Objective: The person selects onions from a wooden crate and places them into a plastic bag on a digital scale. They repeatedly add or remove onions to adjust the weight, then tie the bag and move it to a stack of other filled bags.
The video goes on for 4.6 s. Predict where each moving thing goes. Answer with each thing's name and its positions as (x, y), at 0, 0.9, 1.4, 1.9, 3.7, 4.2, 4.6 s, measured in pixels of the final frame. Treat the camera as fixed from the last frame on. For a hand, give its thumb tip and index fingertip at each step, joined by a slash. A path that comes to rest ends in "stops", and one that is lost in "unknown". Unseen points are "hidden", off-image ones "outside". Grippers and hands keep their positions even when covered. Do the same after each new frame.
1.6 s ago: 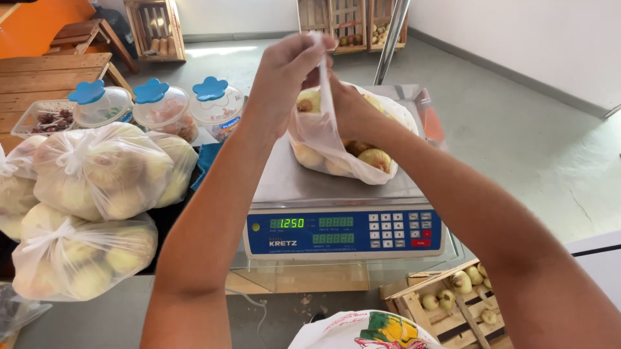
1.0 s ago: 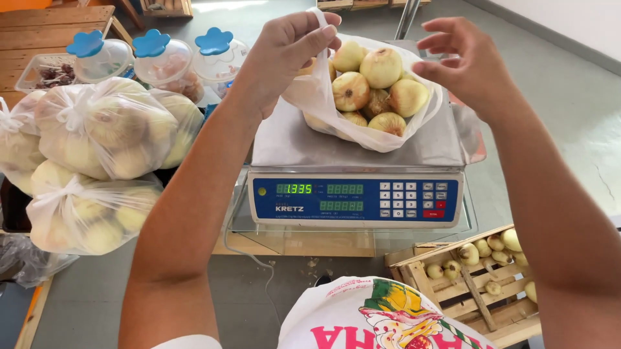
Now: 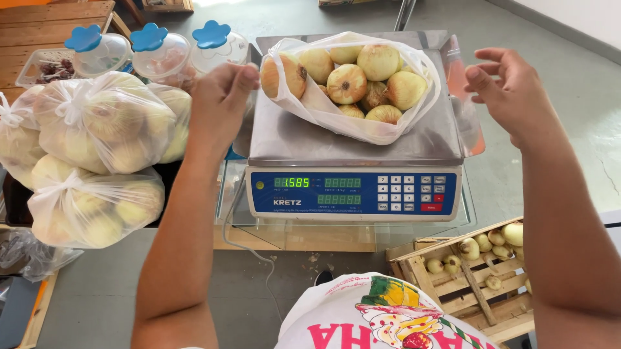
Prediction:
small brown-tipped onion: (346, 83) (344, 81) (342, 79) (414, 43) hidden hidden hidden
left hand: (254, 67)/(261, 80) (255, 54)/(261, 65) (265, 54)/(272, 59) (309, 63)/(301, 60) (292, 158)/(267, 156) (321, 153)/(305, 148) (291, 99)/(289, 93)
right hand: (464, 65)/(477, 57) (309, 83)/(293, 60) (365, 99)/(341, 63) (405, 75)/(415, 22) (432, 320)/(434, 309) (454, 277)/(454, 271) (534, 172)/(532, 163)

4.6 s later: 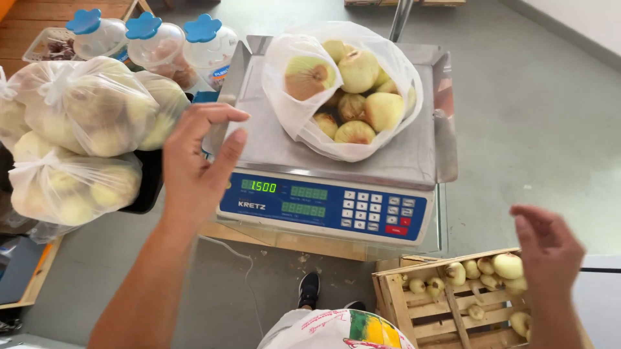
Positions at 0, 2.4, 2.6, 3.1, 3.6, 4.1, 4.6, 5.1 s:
white plastic bag of onions: (342, 92) (297, 77) (296, 82) (294, 83) (286, 85) (306, 101) (300, 110) (305, 108)
left hand: (239, 129)/(241, 122) outside (312, 8)/outside outside outside (252, 60)/(243, 63) (282, 42)/(288, 55) (307, 60)/(300, 72)
right hand: (518, 221)/(517, 211) outside outside outside outside (383, 61)/(416, 89) (283, 71)/(292, 59) (296, 56)/(313, 39)

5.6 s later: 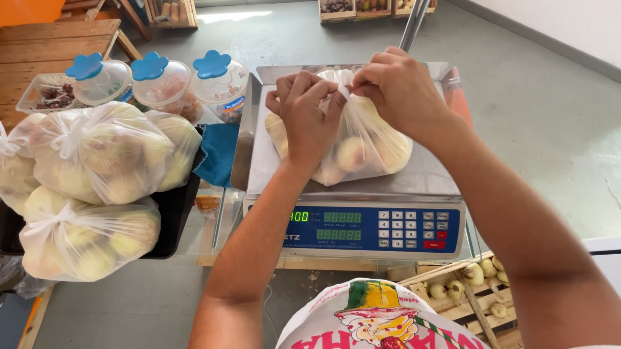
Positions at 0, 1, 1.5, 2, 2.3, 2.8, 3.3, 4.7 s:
white plastic bag of onions: (342, 134) (334, 138) (336, 134) (348, 136) (350, 142) (333, 133) outside outside
left hand: (343, 86)/(339, 97) (345, 85)/(345, 98) (341, 85)/(335, 101) (371, 132)/(350, 96) (352, 109)/(342, 105) (335, 72)/(310, 79) unknown
right hand: (356, 87)/(357, 90) (347, 102)/(356, 102) (352, 135)/(362, 126) (433, 174)/(436, 145) (470, 176)/(464, 150) (435, 193)/(434, 156) (32, 86)/(32, 71) (126, 108)/(136, 119)

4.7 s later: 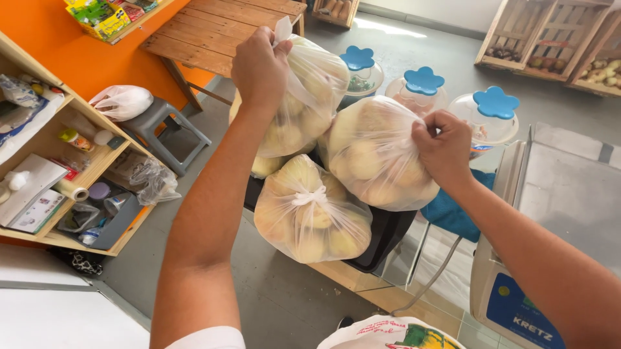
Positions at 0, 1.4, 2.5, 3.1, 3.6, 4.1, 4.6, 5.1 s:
white plastic bag of onions: (296, 97) (316, 105) (345, 100) stops
knotted bag of onions: (380, 153) (374, 172) (345, 155) stops
thin white plastic bag: hidden hidden hidden (473, 295) (506, 346) outside outside outside
left hand: (287, 39)/(277, 47) (342, 83)/(315, 58) outside (481, 342)/(479, 321) outside outside outside outside
right hand: (419, 123)/(424, 136) (390, 223)/(392, 154) outside outside outside outside outside outside

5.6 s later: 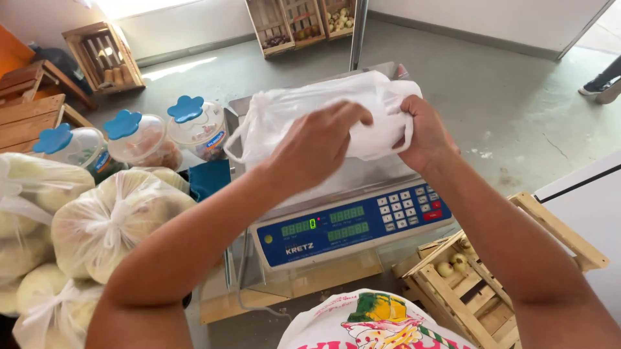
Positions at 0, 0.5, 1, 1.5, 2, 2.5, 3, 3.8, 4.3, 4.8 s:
thin white plastic bag: (325, 121) (367, 122) (345, 130) (358, 139) (346, 133) (343, 135) stops
medium pale onion: (470, 243) (470, 243) (470, 243) (470, 243) (470, 243) (470, 243) (470, 243) (470, 243) (481, 241) (527, 264)
left hand: (347, 133)/(370, 129) (316, 161)/(315, 162) (337, 176)/(312, 148) (338, 134)/(334, 132) (322, 163)/(311, 144) (329, 155)/(327, 133) (315, 209)/(325, 179) (504, 252)/(502, 251) (482, 241)/(484, 231) (526, 264)/(514, 253)
right hand: (394, 100)/(387, 89) (423, 113)/(419, 94) (398, 151)/(403, 143) (371, 148)/(371, 140) (390, 147)/(389, 123) (391, 133)/(374, 133) (458, 184)/(482, 182) (541, 285)/(539, 289) (517, 285)/(514, 287) (551, 264)/(535, 263)

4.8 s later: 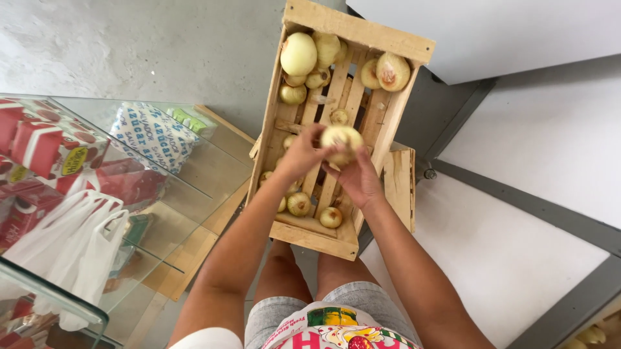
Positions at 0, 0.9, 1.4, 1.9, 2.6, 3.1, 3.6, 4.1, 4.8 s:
medium pale onion: (341, 143) (353, 202) hidden outside hidden hidden hidden hidden hidden
large pale onion: (298, 54) outside outside outside outside hidden hidden hidden hidden
oval yellow onion: (326, 48) (326, 48) (326, 48) (326, 48) (326, 48) (326, 48) (332, 47) (381, 157) (384, 154)
large onion with reddish patch: (392, 71) (392, 71) (392, 71) (392, 71) (392, 71) (392, 71) (392, 71) (392, 71) (386, 198)
left hand: (340, 143)/(326, 128) outside outside outside outside (280, 182)/(280, 172) (334, 68)/(316, 34) (376, 98)/(370, 73) (385, 117)/(393, 112)
right hand: (357, 141)/(349, 135) (365, 218)/(352, 173) unknown

